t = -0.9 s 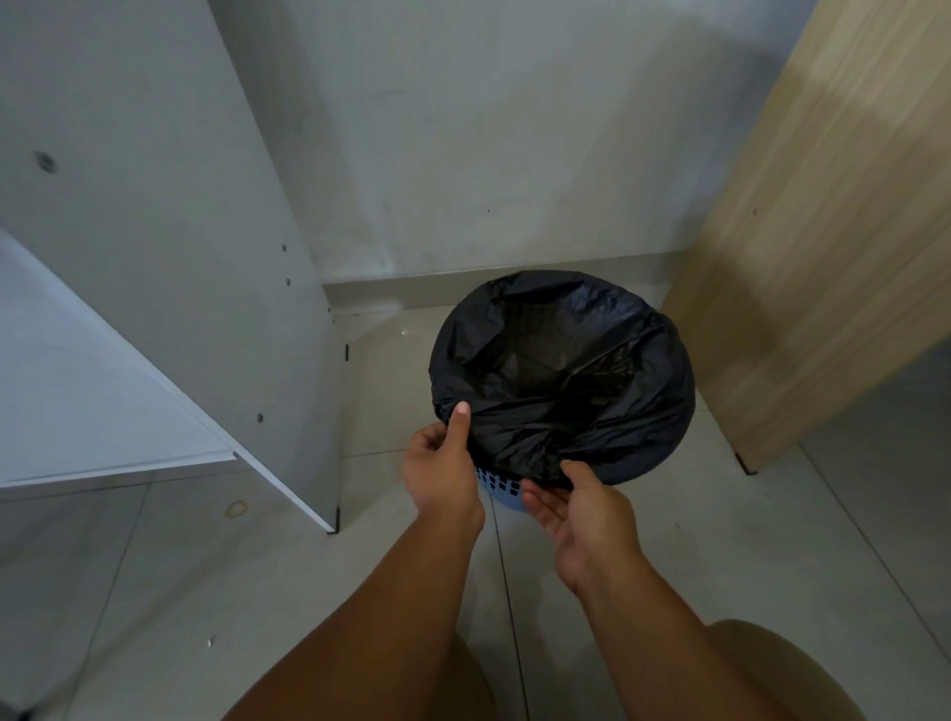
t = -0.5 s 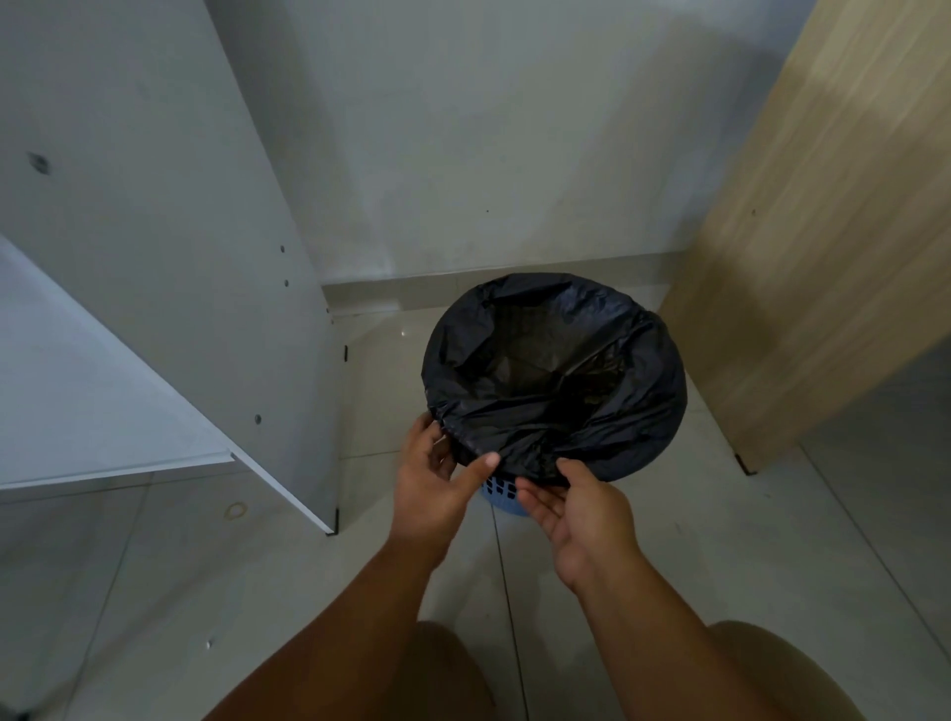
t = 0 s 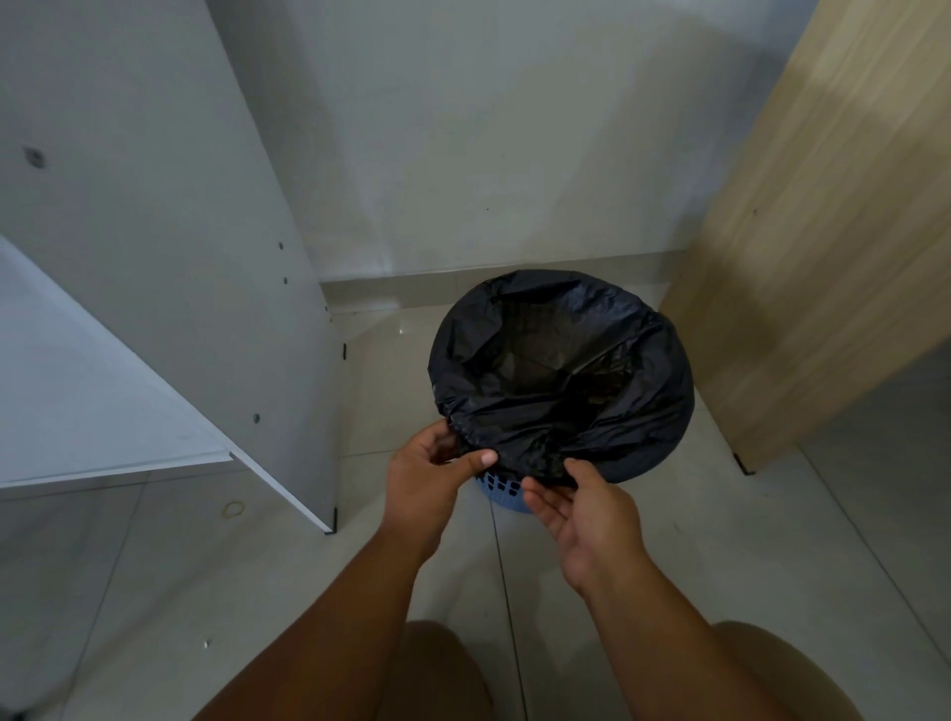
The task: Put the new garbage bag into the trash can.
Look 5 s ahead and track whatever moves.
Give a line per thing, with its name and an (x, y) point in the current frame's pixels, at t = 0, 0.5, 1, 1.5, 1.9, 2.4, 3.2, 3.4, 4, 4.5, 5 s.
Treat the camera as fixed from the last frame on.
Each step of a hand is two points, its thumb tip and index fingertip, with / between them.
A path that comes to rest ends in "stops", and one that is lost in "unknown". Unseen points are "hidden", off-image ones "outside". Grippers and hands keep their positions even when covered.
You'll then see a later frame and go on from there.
black garbage bag: (560, 376) (559, 376) (562, 376) (560, 376) (557, 379) (555, 383) (538, 400) (535, 404) (532, 419) (513, 427) (506, 427)
blue plastic trash can: (553, 404) (552, 403) (554, 401) (551, 403) (550, 405) (551, 407) (536, 421) (533, 425) (523, 424) (523, 424) (506, 434)
left hand: (492, 456)/(474, 423) (481, 439)/(473, 430) (472, 432)/(478, 432) (483, 434)/(479, 436) (476, 432)/(470, 445) (468, 425)/(466, 441) (419, 417)/(434, 424) (420, 421)/(432, 428) (524, 392)/(520, 392) (485, 379)/(470, 402) (510, 430)/(494, 463)
right hand: (563, 461)/(549, 461) (556, 457)/(543, 459) (557, 460)/(540, 463) (564, 460)/(545, 464) (559, 463)/(541, 464) (653, 419)/(642, 437) (608, 469)/(600, 480) (593, 478)/(587, 484) (615, 364)/(619, 383) (548, 353)/(544, 387) (597, 405)/(627, 380)

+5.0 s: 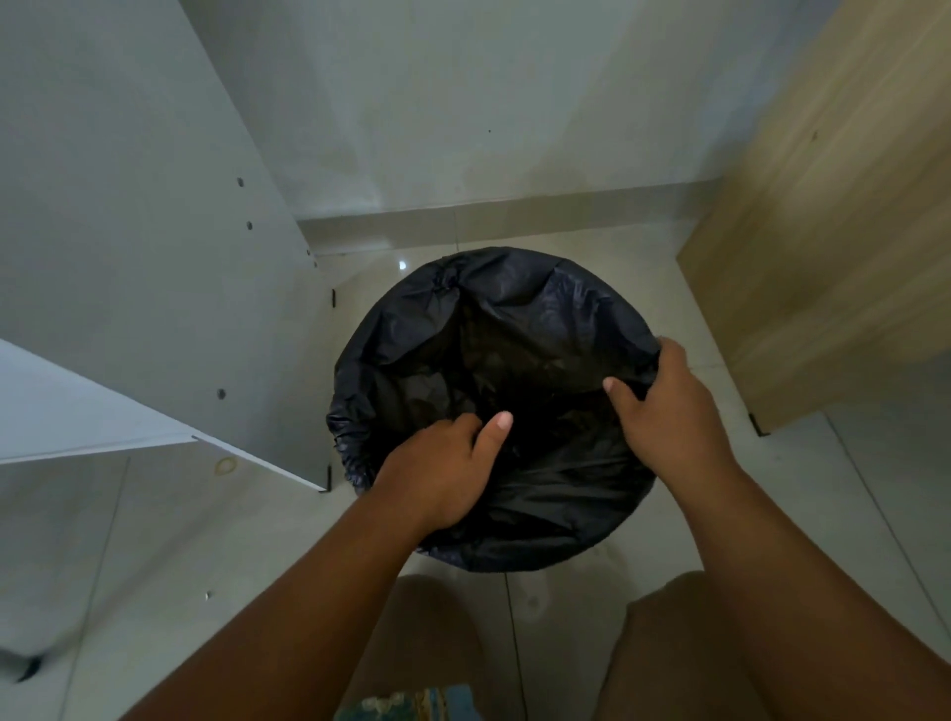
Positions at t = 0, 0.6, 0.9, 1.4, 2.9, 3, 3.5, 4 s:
black garbage bag: (502, 401) (522, 426) (515, 427) (509, 425) (540, 479) (542, 479) (516, 464) (443, 414)
blue plastic trash can: (502, 412) (522, 440) (519, 443) (514, 445) (536, 506) (538, 508) (515, 472) (441, 429)
left hand: (505, 413)/(489, 438) (516, 391)/(490, 416) (527, 388)/(503, 411) (525, 372)/(531, 410) (383, 425)/(366, 393) (387, 425)/(366, 386) (358, 399)/(340, 370) (287, 385)/(282, 385)
right hand: (607, 378)/(643, 349) (667, 409)/(674, 421) (690, 415)/(674, 429) (698, 429)/(666, 446) (533, 450)/(554, 462) (536, 442)/(565, 445) (556, 425)/(561, 415) (544, 380)/(591, 327)

